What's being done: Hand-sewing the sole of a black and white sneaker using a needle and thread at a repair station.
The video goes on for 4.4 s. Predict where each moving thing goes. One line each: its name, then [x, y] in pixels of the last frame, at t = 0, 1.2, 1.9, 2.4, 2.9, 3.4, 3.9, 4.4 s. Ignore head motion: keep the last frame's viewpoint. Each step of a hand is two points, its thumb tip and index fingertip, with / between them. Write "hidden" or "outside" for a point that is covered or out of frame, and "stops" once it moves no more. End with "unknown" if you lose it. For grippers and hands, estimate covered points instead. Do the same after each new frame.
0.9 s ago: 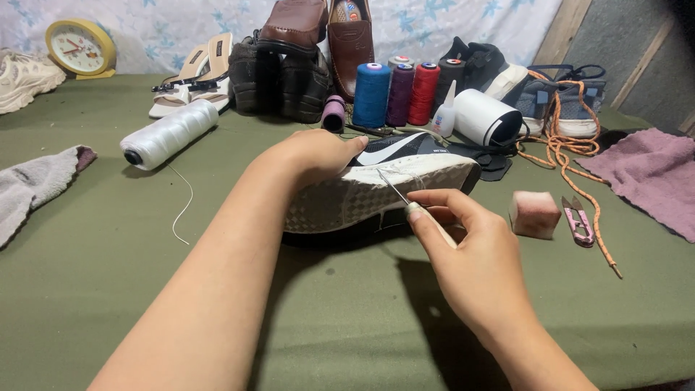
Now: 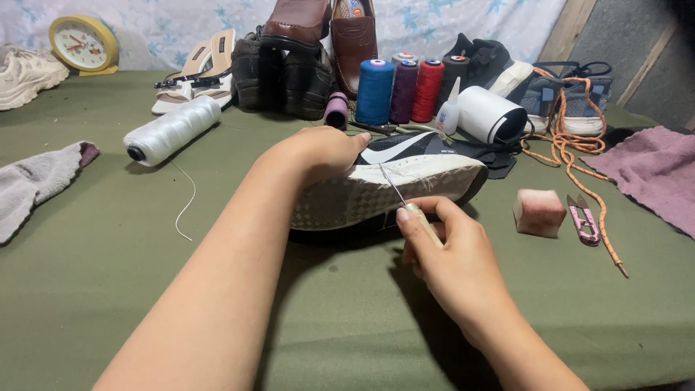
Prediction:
sewing awl with wooden handle: [412, 210] [415, 206] [508, 144] [414, 218] [413, 213] [405, 218] [407, 214] [393, 221]
left hand: [368, 131]/[331, 142] [373, 143]/[339, 147] [368, 145]/[331, 140] [363, 145]/[331, 146] stops
right hand: [402, 211]/[400, 213] [406, 213]/[409, 207] [493, 143]/[494, 149] [406, 225]/[391, 201] [408, 220]/[393, 197] [399, 225]/[387, 198] [401, 222]/[393, 194] [390, 234]/[386, 195]

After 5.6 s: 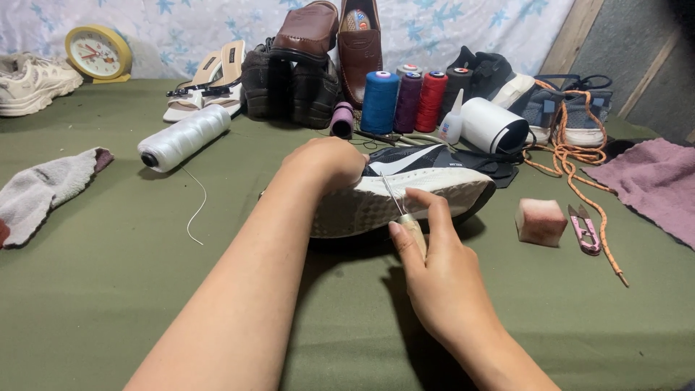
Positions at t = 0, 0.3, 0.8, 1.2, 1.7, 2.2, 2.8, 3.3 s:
sewing awl with wooden handle: [407, 219] [397, 204] [561, 110] [441, 203] [416, 223] [418, 223] [400, 228] [401, 227]
right hand: [398, 226]/[405, 199] [389, 208]/[404, 169] [552, 107]/[574, 71] [437, 210]/[415, 173] [408, 228]/[383, 196] [410, 228]/[385, 196] [396, 237]/[387, 200] [400, 237]/[388, 199]

